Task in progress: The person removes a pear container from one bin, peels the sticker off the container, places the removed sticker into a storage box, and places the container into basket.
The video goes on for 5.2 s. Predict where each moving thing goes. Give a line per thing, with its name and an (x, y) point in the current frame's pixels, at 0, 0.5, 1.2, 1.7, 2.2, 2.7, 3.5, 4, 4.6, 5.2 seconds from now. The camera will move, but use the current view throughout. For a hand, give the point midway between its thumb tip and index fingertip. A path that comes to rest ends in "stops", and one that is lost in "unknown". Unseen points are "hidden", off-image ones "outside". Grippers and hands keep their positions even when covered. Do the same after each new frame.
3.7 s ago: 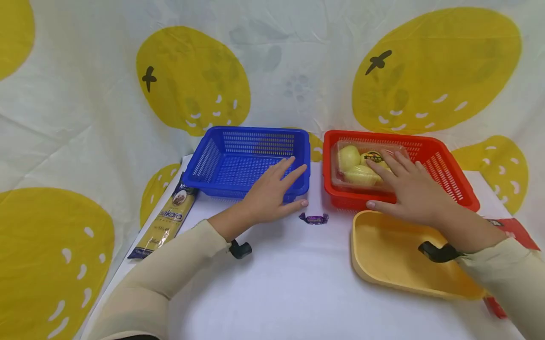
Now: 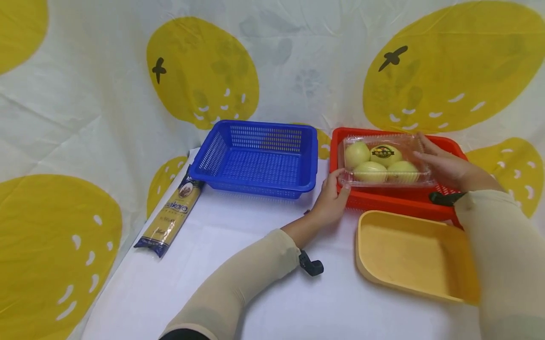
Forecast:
clear plastic pear container: (386, 161) (387, 159) (396, 153) (400, 154) (392, 164) (375, 175) (331, 197) (302, 210) (267, 233) (246, 240)
left hand: (353, 176) (353, 175) (359, 168) (356, 161) (348, 159) (331, 164) (289, 186) (254, 202) (225, 222) (209, 234)
right hand: (423, 142) (424, 142) (436, 135) (444, 138) unknown

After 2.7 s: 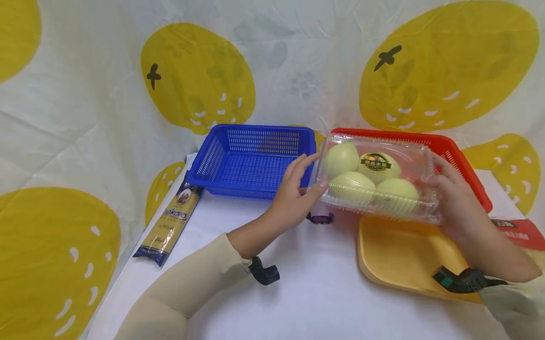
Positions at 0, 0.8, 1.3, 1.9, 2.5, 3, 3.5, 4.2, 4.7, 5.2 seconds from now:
clear plastic pear container: (376, 177) (332, 200) (303, 214) (269, 238) (247, 246) (239, 245) stops
left hand: (330, 166) (289, 190) (254, 207) (226, 228) (209, 240) (205, 241) (206, 244) (208, 240) (213, 239) (214, 244)
right hand: (431, 162) (386, 187) (355, 198) (317, 222) (294, 233) (283, 232) (280, 232) (285, 225) (277, 226) (251, 234)

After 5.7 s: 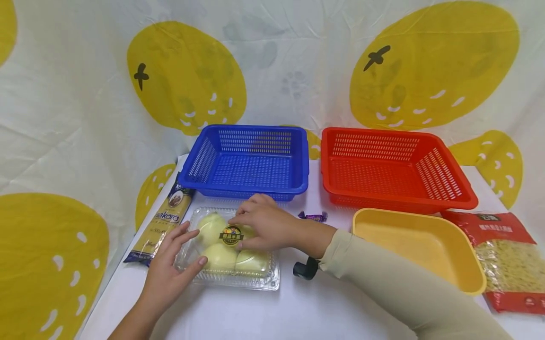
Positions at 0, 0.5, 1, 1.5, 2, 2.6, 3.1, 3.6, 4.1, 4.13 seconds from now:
black and gold sticker: (231, 235) (230, 236) (230, 236) (230, 236) (231, 237) (232, 238) (256, 226) (286, 220) (315, 220) (317, 220)
left hand: (207, 247) (206, 252) (196, 252) stops
right hand: (237, 237) (234, 236) (234, 233) (234, 231) (234, 233) (238, 229) (261, 216) (291, 210) (321, 211) (322, 211)

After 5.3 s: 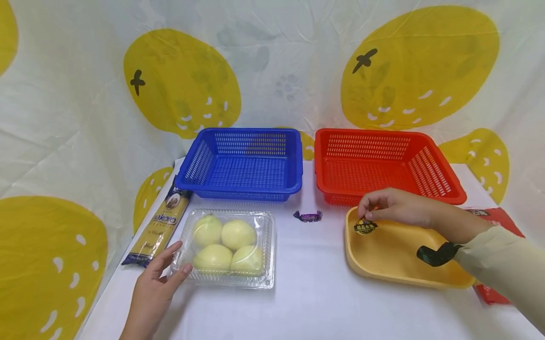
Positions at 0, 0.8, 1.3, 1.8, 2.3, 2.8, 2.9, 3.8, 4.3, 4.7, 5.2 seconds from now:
black and gold sticker: (365, 227) (383, 251) stops
left hand: (190, 253) (191, 252) (191, 253) (186, 250) (173, 240) (167, 224) (167, 220) (167, 193) (175, 180) (179, 174) (187, 172)
right hand: (370, 220) (389, 244) (389, 248) (387, 239) (376, 232) (361, 228) (355, 228) (333, 225) (310, 232) (291, 232) (274, 230)

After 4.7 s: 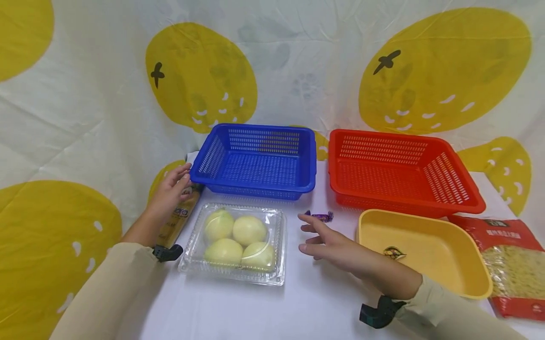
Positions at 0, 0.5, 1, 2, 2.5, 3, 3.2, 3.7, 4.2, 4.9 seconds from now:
clear plastic pear container: (238, 242) (238, 242) (237, 242) (246, 245) (256, 245) (263, 236) (265, 225) (269, 182) (261, 157) (259, 154)
right hand: (303, 231) (285, 228) (279, 222) (287, 222) (297, 223) (308, 211) (311, 201) (317, 159) (301, 135) (292, 136)

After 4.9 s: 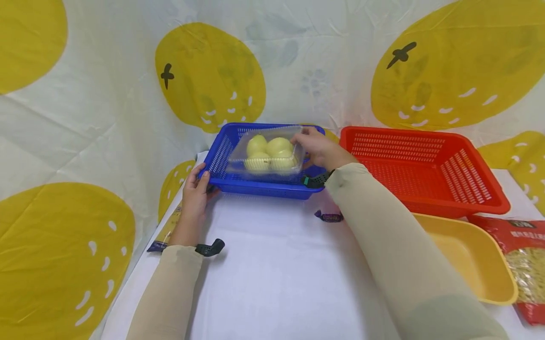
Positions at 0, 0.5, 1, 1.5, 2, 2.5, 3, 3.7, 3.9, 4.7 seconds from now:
clear plastic pear container: (267, 153) (267, 155) (261, 153) (257, 152) (256, 151) (255, 153) stops
left hand: (209, 167) (209, 167) (210, 167) (210, 167) (209, 167) (209, 167) (209, 168) (209, 168) (208, 167) (223, 157)
right hand: (301, 134) (298, 135) (293, 136) (291, 136) (290, 136) (290, 138) (289, 143) (291, 144) (295, 140) (303, 139)

